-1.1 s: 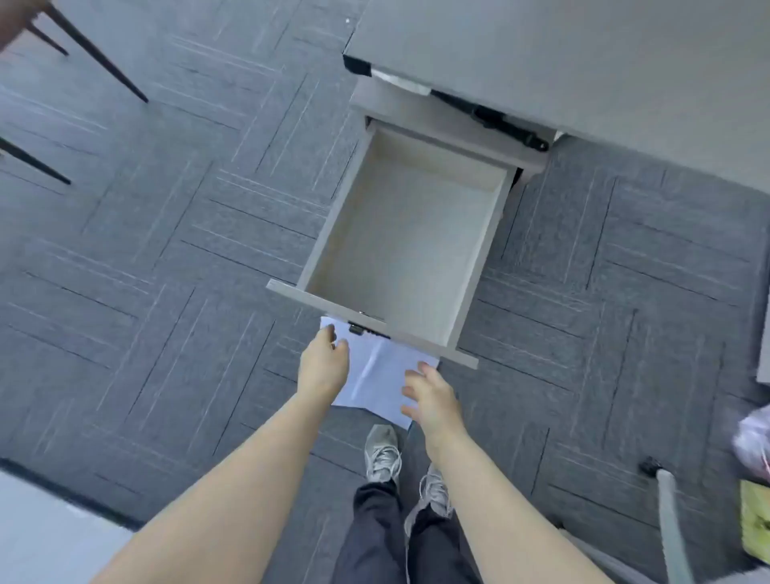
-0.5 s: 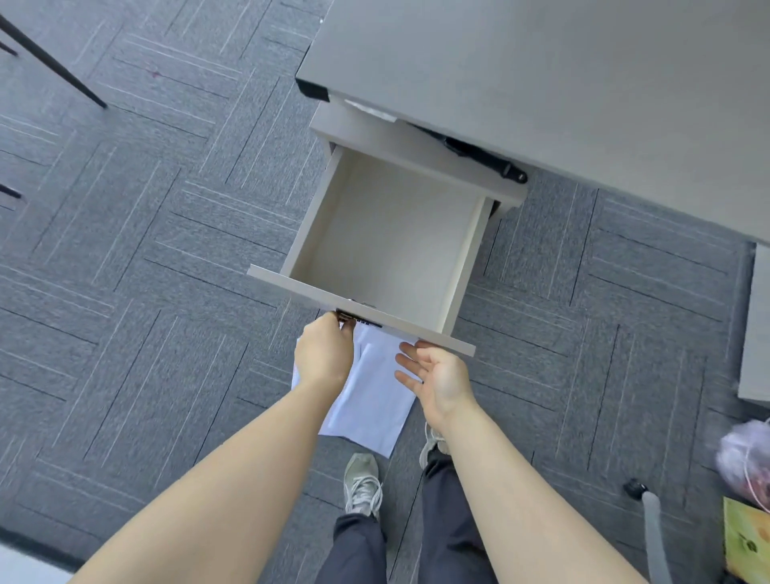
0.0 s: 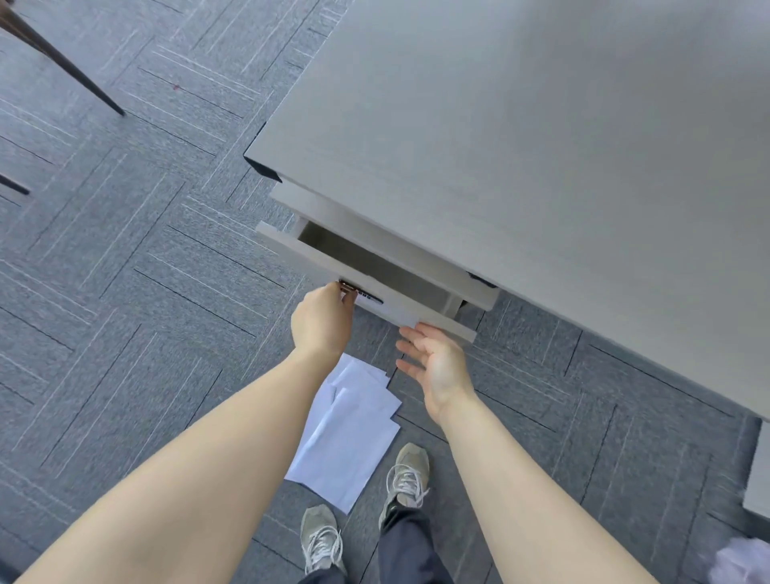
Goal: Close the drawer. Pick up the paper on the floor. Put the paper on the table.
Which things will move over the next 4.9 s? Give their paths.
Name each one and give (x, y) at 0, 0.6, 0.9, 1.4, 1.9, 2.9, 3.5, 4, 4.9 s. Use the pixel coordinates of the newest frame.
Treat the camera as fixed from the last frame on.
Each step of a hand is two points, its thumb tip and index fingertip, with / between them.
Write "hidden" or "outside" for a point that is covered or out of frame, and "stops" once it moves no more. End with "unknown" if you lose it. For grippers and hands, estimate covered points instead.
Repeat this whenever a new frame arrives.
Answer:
gray wooden drawer: (367, 285) (385, 261) (386, 263) (353, 271) (353, 271) (353, 271) (353, 271) (353, 271) hidden
stack of white paper sheets: (344, 431) (344, 431) (344, 431) (344, 431) (335, 419) (343, 397) (325, 216) outside (462, 97)
left hand: (349, 288)/(338, 299) (369, 261)/(351, 270) (363, 259)/(354, 279) (338, 313)/(332, 317) (265, 445)/(264, 448) (300, 419)/(302, 407) (87, 342)/(83, 316) outside outside
right hand: (416, 341)/(414, 322) (425, 317)/(426, 295) (425, 319)/(426, 297) (407, 345)/(415, 322) (351, 480)/(351, 483) (338, 428)/(340, 423) (230, 378)/(228, 348) outside outside

